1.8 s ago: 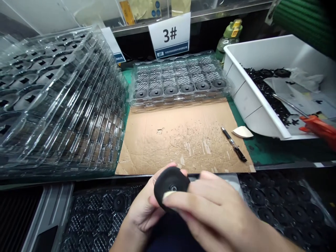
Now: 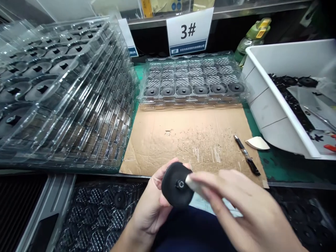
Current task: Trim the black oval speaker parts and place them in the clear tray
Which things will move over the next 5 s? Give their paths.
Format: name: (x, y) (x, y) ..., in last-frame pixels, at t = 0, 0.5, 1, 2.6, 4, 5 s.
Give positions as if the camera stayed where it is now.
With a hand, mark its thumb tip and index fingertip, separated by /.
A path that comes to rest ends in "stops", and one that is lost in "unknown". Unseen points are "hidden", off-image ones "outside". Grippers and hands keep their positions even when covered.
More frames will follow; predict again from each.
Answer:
black oval speaker part: (178, 185) (179, 211) (170, 191) (177, 204) (200, 188) (227, 75)
white wedge sponge: (193, 183) hidden hidden (173, 187) (195, 159) (195, 159)
left hand: (170, 203)/(176, 163) (185, 188)/(189, 180) (161, 188)/(175, 169) (166, 216)/(179, 180) (209, 213)/(195, 161) (235, 63)/(232, 62)
right hand: (203, 193)/(185, 181) (177, 175)/(159, 179) (190, 171)/(182, 168) (191, 192)/(168, 197) (221, 201)/(219, 192) unknown

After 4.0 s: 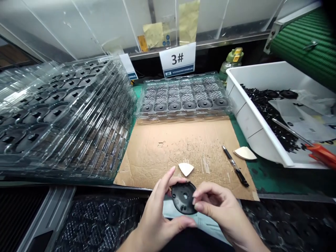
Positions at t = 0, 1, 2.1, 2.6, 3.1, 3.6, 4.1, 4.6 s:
black oval speaker part: (184, 197) (215, 91) (218, 93) stops
black oval speaker part: hidden outside outside outside outside (196, 180) (156, 191) (143, 183)
left hand: (188, 221)/(173, 169) (219, 82)/(217, 81) (231, 85)/(227, 87) outside outside (205, 209)/(185, 155) (154, 214)/(134, 174) (129, 207)/(127, 168)

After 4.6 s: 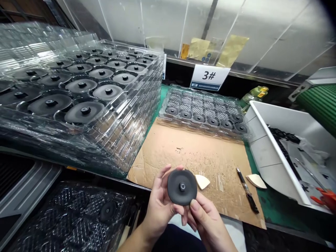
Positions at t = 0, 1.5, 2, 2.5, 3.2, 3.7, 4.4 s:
black oval speaker part: (182, 187) (230, 175) (223, 176) (199, 172) (177, 173) (183, 179) (205, 188)
white wedge sponge: (202, 182) (202, 182) (202, 182) (202, 182) (203, 179) (195, 179) (217, 194)
red-handled screwdriver tool: (325, 194) hidden hidden (321, 183) stops
left hand: (181, 211)/(169, 168) (234, 176)/(231, 162) (221, 172)/(223, 162) (193, 170)/(198, 162) (173, 181)/(175, 159) (182, 190)/(180, 164) (210, 198)/(201, 168)

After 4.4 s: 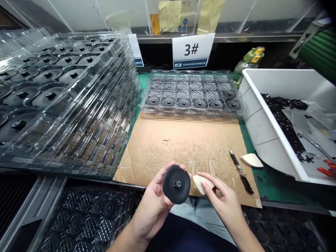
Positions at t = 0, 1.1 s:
black oval speaker part: (176, 185) (286, 192)
white wedge sponge: (202, 184) (212, 171)
left hand: (171, 201)/(172, 164) (234, 198)/(234, 197)
right hand: (203, 183)/(197, 176) (274, 188)/(285, 178)

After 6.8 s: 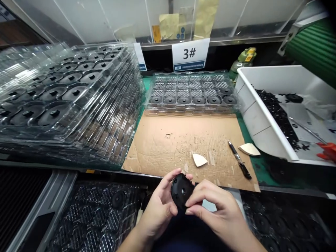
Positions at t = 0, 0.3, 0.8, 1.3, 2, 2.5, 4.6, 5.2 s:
black oval speaker part: (182, 191) (177, 186) (176, 188) (177, 187) (188, 193) (176, 187) (188, 184) (182, 181)
white wedge sponge: (200, 160) (200, 160) (200, 160) (200, 160) (200, 160) (198, 159) (222, 169) (177, 185)
left hand: (176, 208)/(180, 170) (170, 194)/(177, 168) (169, 193)/(180, 171) (169, 196)/(178, 170) (180, 195)/(192, 183) (168, 188)/(181, 176) (180, 186)/(193, 169) (180, 189)/(180, 165)
right hand: (184, 206)/(187, 210) (182, 203)/(178, 201) (180, 199)/(175, 204) (187, 197)/(183, 202) (198, 191)/(190, 194) (197, 160)/(193, 157) (219, 168)/(212, 159) (187, 190)/(174, 183)

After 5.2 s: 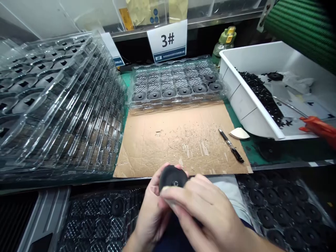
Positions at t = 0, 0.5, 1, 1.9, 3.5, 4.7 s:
black oval speaker part: (173, 183) (157, 200) (161, 198) (167, 195) hidden (153, 180)
white wedge sponge: (166, 191) hidden hidden (161, 182) hidden (180, 165)
left hand: (171, 193)/(170, 165) (160, 209)/(166, 167) unknown
right hand: (176, 196)/(160, 191) (162, 203)/(149, 191) (159, 195)/(146, 200) (176, 186)/(162, 178) (184, 167)/(169, 170) (183, 161)/(178, 157)

